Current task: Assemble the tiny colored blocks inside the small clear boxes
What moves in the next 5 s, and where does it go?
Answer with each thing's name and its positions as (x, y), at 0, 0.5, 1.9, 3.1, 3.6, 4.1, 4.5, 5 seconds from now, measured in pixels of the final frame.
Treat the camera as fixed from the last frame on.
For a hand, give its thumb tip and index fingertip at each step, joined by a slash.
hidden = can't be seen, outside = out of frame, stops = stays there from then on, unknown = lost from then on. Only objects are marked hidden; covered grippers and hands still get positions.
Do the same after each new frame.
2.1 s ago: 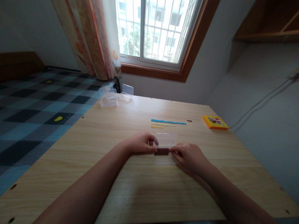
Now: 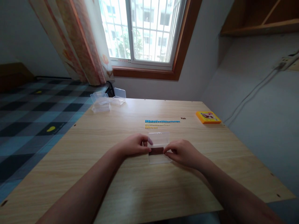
right hand: (168, 154)/(164, 155) (168, 153)/(164, 154) (168, 152)/(167, 156) (168, 153)/(166, 156) (190, 125)/(187, 122) (185, 121)/(184, 116) (183, 118)/(183, 116) (185, 119)/(184, 119)

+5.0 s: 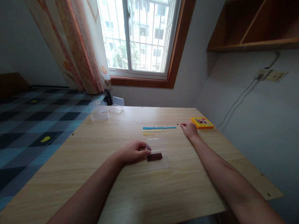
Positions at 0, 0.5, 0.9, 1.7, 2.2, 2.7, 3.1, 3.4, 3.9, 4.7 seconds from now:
tiny brown block: (182, 125) (175, 140) (170, 147) (160, 164) (161, 163) (163, 163) (163, 160) (162, 156) stops
right hand: (182, 125)/(180, 125) (175, 141)/(173, 141) (162, 163)/(159, 167) (164, 163)/(162, 167) (166, 163)/(163, 168) (169, 162)/(165, 166) (168, 160)/(169, 165) (166, 156)/(165, 159) stops

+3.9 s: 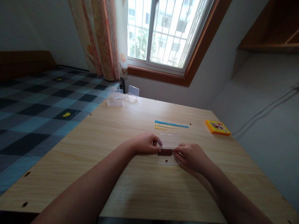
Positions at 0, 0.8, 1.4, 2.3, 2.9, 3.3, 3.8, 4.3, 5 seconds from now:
tiny brown block: (166, 161) (166, 161) (167, 161) (173, 153) (173, 152) (174, 152) (174, 151) hidden hidden
right hand: (176, 152)/(176, 157) (176, 153)/(175, 157) (172, 163)/(168, 164) (175, 153)/(179, 160) (175, 152)/(175, 157) (176, 150)/(177, 158) (176, 150)/(175, 157) (187, 139)/(184, 146) (192, 124)/(190, 124)

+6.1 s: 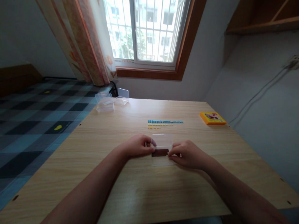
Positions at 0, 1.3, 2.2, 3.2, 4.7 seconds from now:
left hand: (153, 152)/(155, 149) (153, 151)/(156, 149) (154, 150)/(155, 150) (153, 163)/(153, 148) (157, 155)/(155, 149)
right hand: (173, 157)/(170, 160) (174, 158)/(169, 161) (176, 153)/(175, 157) (175, 138)/(169, 137) (168, 163)/(164, 154)

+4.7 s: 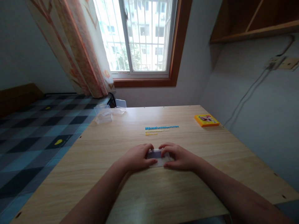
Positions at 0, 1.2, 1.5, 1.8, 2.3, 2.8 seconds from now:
clear hinged box with brown blocks: (159, 157) (176, 180) (188, 184) (188, 176) (205, 121) (211, 114)
left hand: (155, 161)/(153, 155) (150, 143)/(149, 150) (153, 146)/(149, 151) (152, 145)/(147, 150) (151, 143)/(145, 149) (150, 143)/(145, 148)
right hand: (166, 168)/(162, 159) (197, 191)/(167, 160) (214, 196)/(173, 173) (209, 185)/(176, 164) (207, 127)/(203, 118) (208, 117)/(214, 111)

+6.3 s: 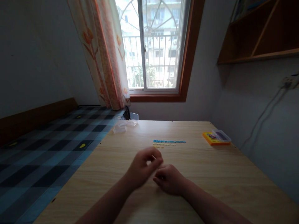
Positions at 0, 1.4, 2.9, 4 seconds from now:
empty clear hinged box: (120, 128) (124, 140) (171, 169) (171, 169)
left hand: (157, 166)/(159, 171) (126, 143)/(128, 140) (150, 143)/(150, 138) (149, 148)/(151, 147)

